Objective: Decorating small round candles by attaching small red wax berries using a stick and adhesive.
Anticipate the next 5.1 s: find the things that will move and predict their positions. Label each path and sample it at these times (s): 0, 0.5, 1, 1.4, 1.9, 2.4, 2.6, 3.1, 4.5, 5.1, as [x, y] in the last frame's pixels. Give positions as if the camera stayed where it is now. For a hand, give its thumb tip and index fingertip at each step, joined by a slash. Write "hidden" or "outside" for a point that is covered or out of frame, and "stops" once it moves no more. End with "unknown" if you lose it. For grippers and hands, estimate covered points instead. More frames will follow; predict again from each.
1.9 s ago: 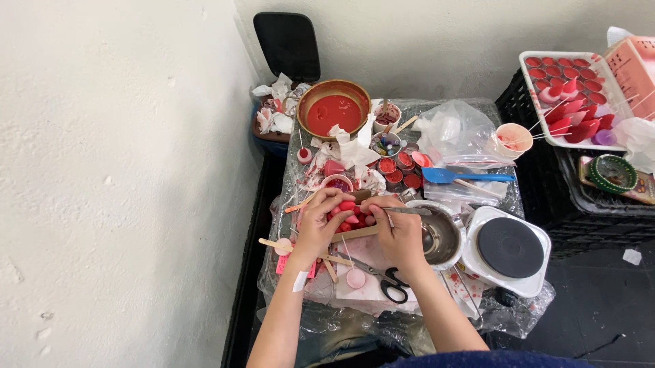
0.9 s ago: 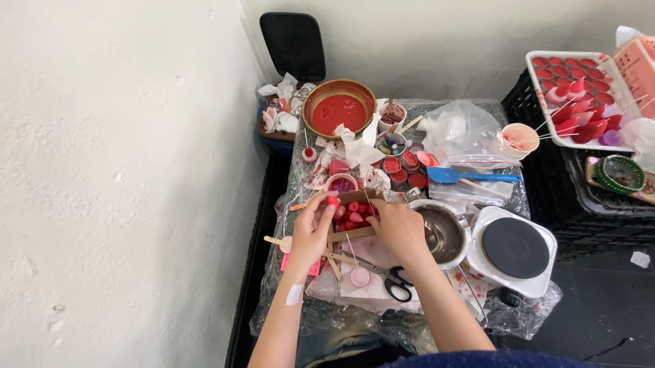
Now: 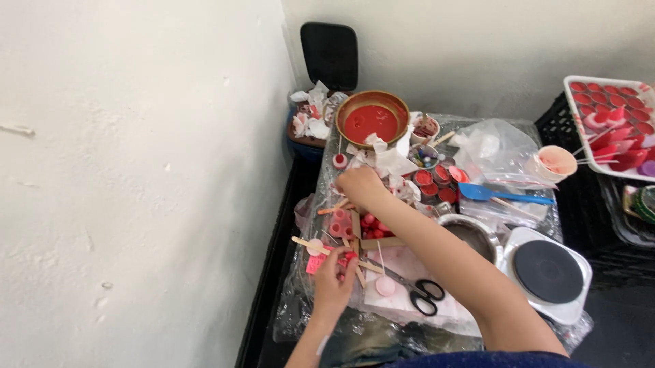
red wax berry: [349, 258] [359, 259] [363, 261] [363, 261] [363, 259] [365, 256] [369, 247] [369, 244] [393, 237] [398, 238]
thin white wick: hidden hidden hidden hidden hidden [359, 170] [374, 163] [386, 159] hidden hidden
left hand: [355, 261]/[349, 251] [364, 264]/[361, 256] [367, 266]/[364, 259] [368, 266]/[364, 258] [368, 265]/[364, 256] [371, 261]/[366, 252] [376, 252]/[371, 243] [375, 249]/[371, 240] [393, 243]/[397, 230] [398, 245]/[401, 230]
right hand: [346, 194]/[345, 191] [341, 197]/[344, 195] [347, 192]/[347, 193] [350, 194]/[349, 194] [351, 201]/[353, 194] [361, 176]/[358, 173] [377, 174]/[373, 174] [386, 171]/[378, 165] [412, 250]/[411, 242] [408, 252]/[410, 242]

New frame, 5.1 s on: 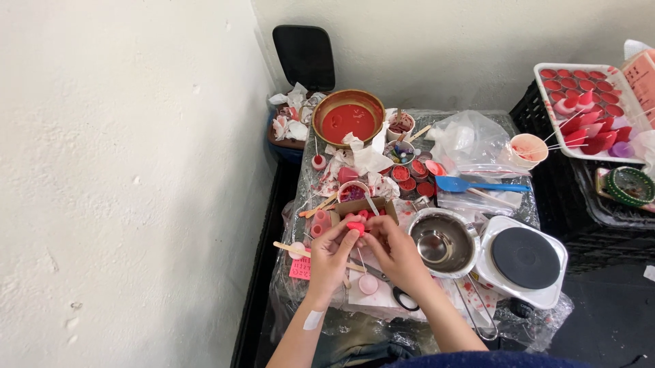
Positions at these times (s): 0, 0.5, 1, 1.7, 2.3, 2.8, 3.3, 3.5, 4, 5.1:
red wax berry: [356, 226] [359, 227] [358, 223] [366, 215] [360, 213] [351, 208] [350, 210] [336, 204] [336, 216] [331, 214]
thin white wick: hidden hidden hidden hidden hidden [370, 204] [364, 195] [361, 176] hidden hidden
left hand: [356, 232]/[359, 218] [359, 232]/[364, 220] [358, 228]/[359, 213] [356, 218]/[359, 208] [357, 218]/[355, 205] [347, 213]/[354, 201] [348, 215]/[351, 203] [342, 209]/[334, 199] [340, 220]/[337, 210] [336, 218]/[333, 208]
right hand: [366, 238]/[367, 228] [368, 235]/[370, 232] [368, 233]/[367, 231] [375, 224]/[375, 222] [372, 224]/[372, 224] [361, 224]/[363, 205] [365, 203]/[360, 202] [365, 178]/[363, 177] [359, 198]/[356, 191] [353, 174]/[355, 170]

